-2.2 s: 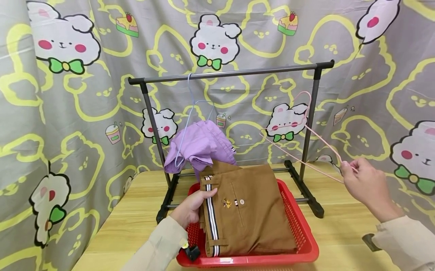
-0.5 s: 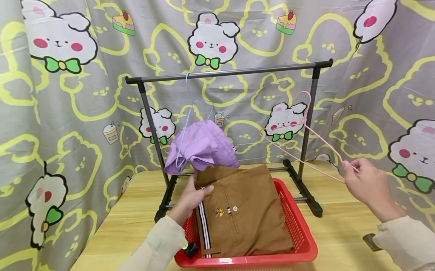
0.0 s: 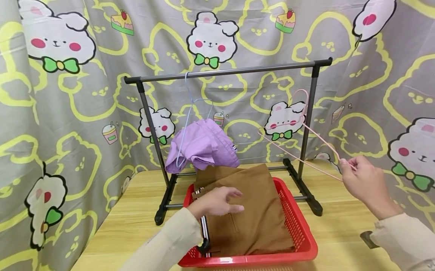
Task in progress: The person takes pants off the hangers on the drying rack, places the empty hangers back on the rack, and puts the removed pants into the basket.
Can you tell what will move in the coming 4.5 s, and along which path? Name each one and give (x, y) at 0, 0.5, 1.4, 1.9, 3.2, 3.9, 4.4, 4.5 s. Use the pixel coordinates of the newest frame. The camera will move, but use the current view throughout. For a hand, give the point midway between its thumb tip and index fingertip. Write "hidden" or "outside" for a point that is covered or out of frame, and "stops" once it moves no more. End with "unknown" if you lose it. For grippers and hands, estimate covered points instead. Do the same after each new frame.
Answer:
pink hanger: (301, 140) (297, 137) (295, 133) (295, 129) (296, 111) (293, 106) (289, 109) (289, 110)
left hand: (243, 203) (247, 207) (247, 214) stops
right hand: (349, 165) (346, 162) (344, 159) (343, 154) (341, 135) (334, 128) (330, 129) (329, 129)

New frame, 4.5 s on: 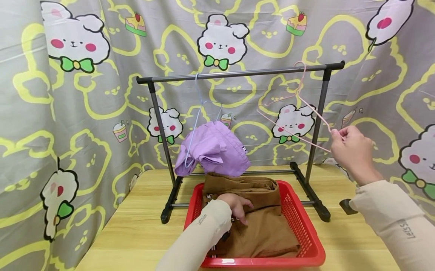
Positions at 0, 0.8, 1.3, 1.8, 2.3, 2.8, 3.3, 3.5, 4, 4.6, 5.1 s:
right hand: (340, 133) (339, 134) (339, 138) (339, 144) (347, 148) (346, 164) (331, 187) (326, 191) (332, 198) (307, 207) (299, 210)

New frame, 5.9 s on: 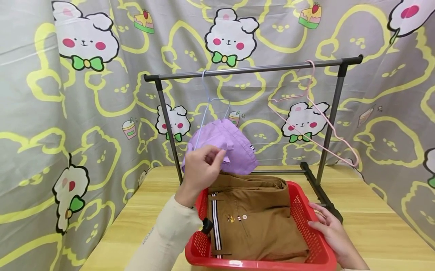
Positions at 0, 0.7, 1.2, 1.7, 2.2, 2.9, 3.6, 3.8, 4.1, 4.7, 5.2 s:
light blue hanger: (211, 120) (211, 120) (211, 120) (210, 120) (209, 121) (210, 121) (210, 118) (210, 116) (208, 111) (207, 106) (205, 101)
purple pants: (222, 146) (222, 146) (223, 147) (224, 147) (224, 148) (223, 147) (223, 147) (223, 145) (221, 143) (219, 141) (217, 138)
left hand: (224, 155) (198, 149) (196, 149) (193, 150) (188, 146) (186, 142) (185, 139) (184, 138) (181, 135) (176, 131) (173, 128)

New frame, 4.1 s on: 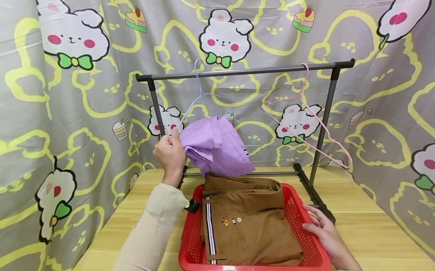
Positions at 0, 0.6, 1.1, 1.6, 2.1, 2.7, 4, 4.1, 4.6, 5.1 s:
light blue hanger: (203, 113) (201, 108) (199, 102) (199, 99) (204, 105) (209, 109) (215, 114) (216, 114) (221, 115) (223, 116)
purple pants: (215, 145) (213, 143) (212, 141) (212, 140) (219, 151) (221, 155) (225, 160) (225, 161) (228, 163) (231, 164)
left hand: (175, 137) (170, 134) (166, 131) (164, 129) (165, 135) (168, 139) (173, 143) (174, 143) (176, 143) (178, 144)
right hand: (304, 215) (304, 215) (304, 214) (304, 215) (304, 214) (316, 209) (299, 172) (298, 170) (291, 163) (279, 156)

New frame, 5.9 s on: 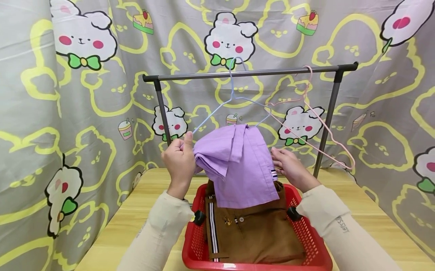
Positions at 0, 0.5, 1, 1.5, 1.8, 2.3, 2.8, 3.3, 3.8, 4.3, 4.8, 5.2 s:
light blue hanger: (232, 117) (236, 119) (239, 121) (243, 121) (244, 121) (248, 124) (251, 123) (250, 126) (249, 123) (251, 124) stops
left hand: (188, 143) (191, 145) (194, 146) (198, 147) (199, 147) (201, 148) (202, 148) (202, 149) stops
right hand: (273, 150) (264, 140) (261, 131) (251, 138) (248, 144) (244, 150) (245, 148) (247, 150) (248, 147) (249, 145) (251, 142) (252, 140)

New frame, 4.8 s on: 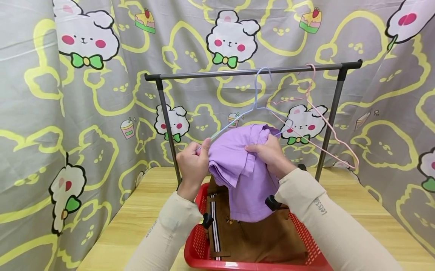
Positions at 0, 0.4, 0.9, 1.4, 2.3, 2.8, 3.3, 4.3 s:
light blue hanger: (254, 124) (253, 125) (250, 125) (248, 125) (244, 128) (241, 129) (235, 130) (227, 132)
left hand: (205, 149) (205, 150) (203, 150) (202, 149) (200, 151) (199, 152) (196, 152) (190, 151)
right hand: (253, 141) (254, 139) (253, 139) (254, 136) (254, 136) (254, 137) (258, 135) (267, 140)

